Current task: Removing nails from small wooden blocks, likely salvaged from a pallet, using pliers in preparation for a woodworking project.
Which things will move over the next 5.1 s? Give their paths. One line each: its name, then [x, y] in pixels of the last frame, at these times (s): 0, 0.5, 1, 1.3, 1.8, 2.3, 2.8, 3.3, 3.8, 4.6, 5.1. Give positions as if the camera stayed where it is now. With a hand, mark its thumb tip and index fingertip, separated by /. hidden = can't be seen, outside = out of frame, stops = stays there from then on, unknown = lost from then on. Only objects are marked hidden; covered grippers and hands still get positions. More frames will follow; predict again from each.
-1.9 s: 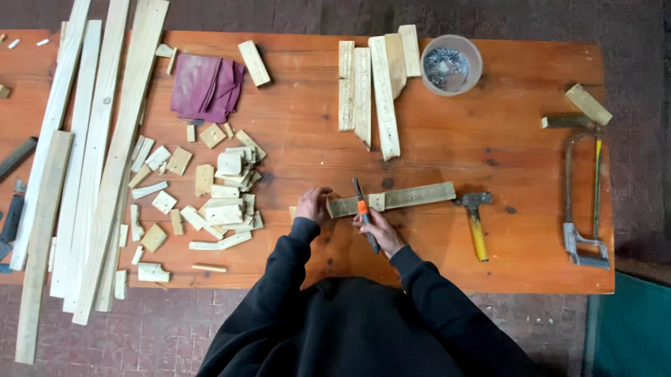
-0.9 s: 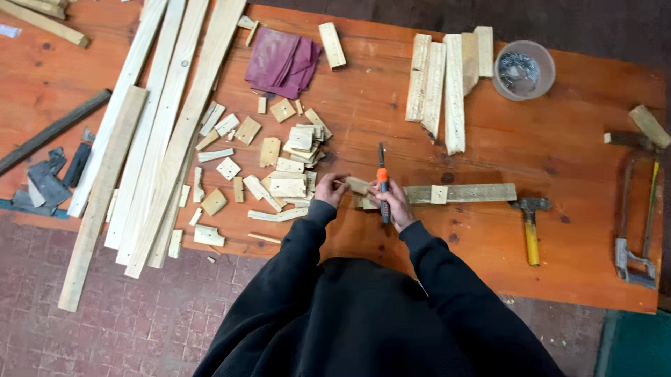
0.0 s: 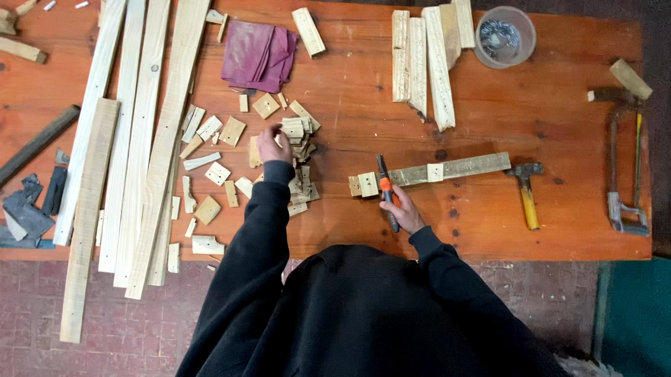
orange-handled pliers: [386, 187] [382, 201] [378, 198] [378, 198] [377, 197] [377, 196] [377, 195] [379, 198] stops
left hand: [282, 136]/[282, 126] [360, 194]/[357, 169] [369, 194]/[362, 170] [369, 194]/[363, 171] [370, 192]/[364, 174] [368, 191]/[358, 175] [368, 193]/[359, 173] [371, 197]/[364, 174] [369, 205]/[367, 179] [367, 199]/[367, 182] [370, 198]/[370, 180]
right hand: [380, 204]/[383, 198] [376, 226]/[385, 212] [373, 219]/[381, 211] [374, 221]/[381, 211] [370, 224]/[379, 205] [376, 223]/[378, 202] [376, 223]/[378, 202] [381, 225]/[381, 202] [392, 224]/[386, 204] [386, 225]/[384, 206] [385, 227]/[385, 207]

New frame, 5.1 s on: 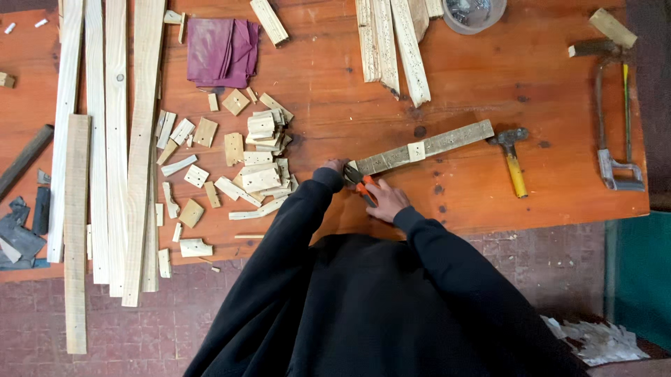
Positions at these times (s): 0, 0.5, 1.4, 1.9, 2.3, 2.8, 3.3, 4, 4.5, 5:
orange-handled pliers: [363, 183] [361, 186] [377, 176] [365, 174] [369, 173] [439, 142] [487, 66] [510, 45] [450, 102] [384, 173]
small metal nail: hidden hidden hidden [350, 157] [345, 157] [403, 120] [450, 47] [452, 23] hidden hidden
left hand: [353, 182]/[352, 164] [359, 183]/[349, 170] [362, 181]/[349, 150] [352, 156]/[350, 157] [346, 153]/[343, 156] [407, 120]/[402, 125] [454, 45]/[450, 49] [457, 26]/[454, 28] [405, 101]/[405, 106] [344, 175]/[336, 158]
right hand: [367, 210]/[366, 189] [364, 210]/[365, 185] [374, 192]/[373, 178] [363, 192]/[362, 180] [368, 191]/[365, 170] [433, 156]/[435, 150] [478, 78]/[479, 73] [500, 60]/[501, 57] [444, 120]/[446, 113] [385, 199]/[388, 180]

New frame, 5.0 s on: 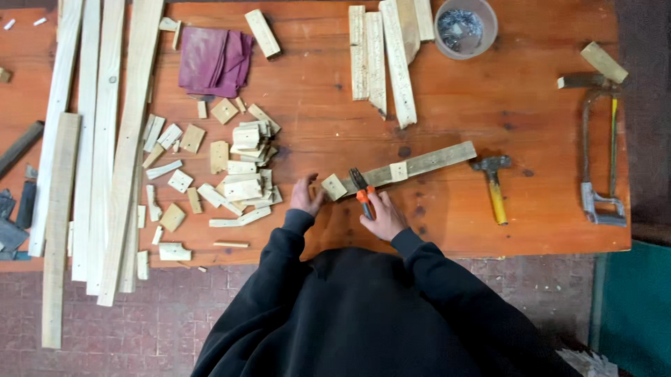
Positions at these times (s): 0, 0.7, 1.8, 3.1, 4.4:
orange-handled pliers: [362, 193] [331, 207] [327, 203] [335, 200] [337, 203]
left hand: [323, 192]/[317, 174] [327, 205]/[320, 181] [326, 203]/[316, 185] [328, 209]/[325, 192] [331, 206]/[330, 186]
right hand: [361, 219]/[366, 200] [336, 233]/[337, 215] [330, 229]/[330, 207] [351, 218]/[337, 203] [351, 221]/[341, 204]

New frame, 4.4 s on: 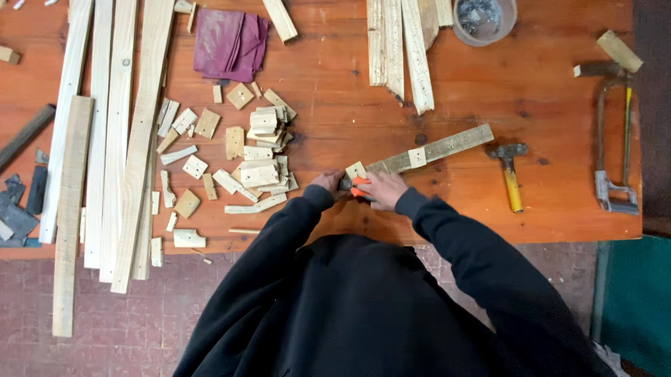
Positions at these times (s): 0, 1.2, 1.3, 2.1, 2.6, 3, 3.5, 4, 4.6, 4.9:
right hand: [372, 205]/[362, 188] [356, 215]/[357, 198] [364, 216]/[360, 198] [361, 205]/[355, 189] [374, 204]/[364, 189] [373, 195]/[365, 190] [364, 204]/[358, 189] [367, 201]/[366, 189] [370, 209]/[363, 192] [373, 210]/[366, 194]

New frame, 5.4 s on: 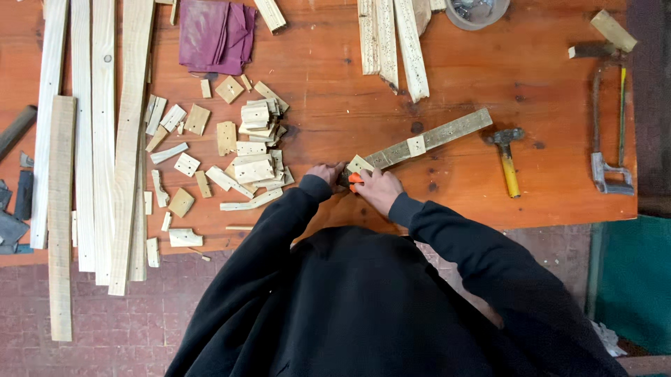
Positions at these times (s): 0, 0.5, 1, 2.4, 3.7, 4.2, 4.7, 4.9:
small tan wooden block: hidden hidden [343, 166] [338, 160] [343, 161] [339, 164] [343, 156] [346, 153]
left hand: [344, 190]/[345, 162] [351, 190]/[347, 162] [350, 173]/[337, 152] [334, 148]/[341, 152] [341, 133]/[357, 163] [337, 141]/[356, 164] [334, 148]/[348, 136] [350, 147]/[352, 131]
right hand: [370, 193]/[364, 187] [372, 201]/[366, 187] [365, 202]/[360, 187] [352, 202]/[355, 192] [351, 199]/[352, 187] [350, 201]/[350, 190] [355, 194]/[358, 183] [351, 197]/[352, 183]

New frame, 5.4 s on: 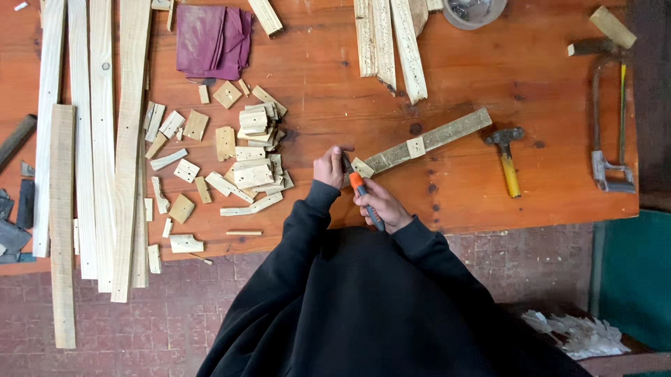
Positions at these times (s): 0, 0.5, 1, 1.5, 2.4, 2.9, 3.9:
orange-handled pliers: [356, 182] [362, 176] [354, 182] [352, 180] [348, 173] stops
left hand: [335, 147]/[353, 150] [355, 159]/[353, 151] [337, 140]/[349, 158] [331, 136]/[344, 164] [331, 133]/[335, 152] [334, 134]/[336, 136] [325, 134]/[332, 145]
right hand: [356, 200]/[354, 192] [354, 193]/[356, 185] [348, 203]/[353, 188] [349, 204]/[352, 191] [344, 191]/[348, 183] [354, 196]/[356, 178] [350, 192]/[351, 184]

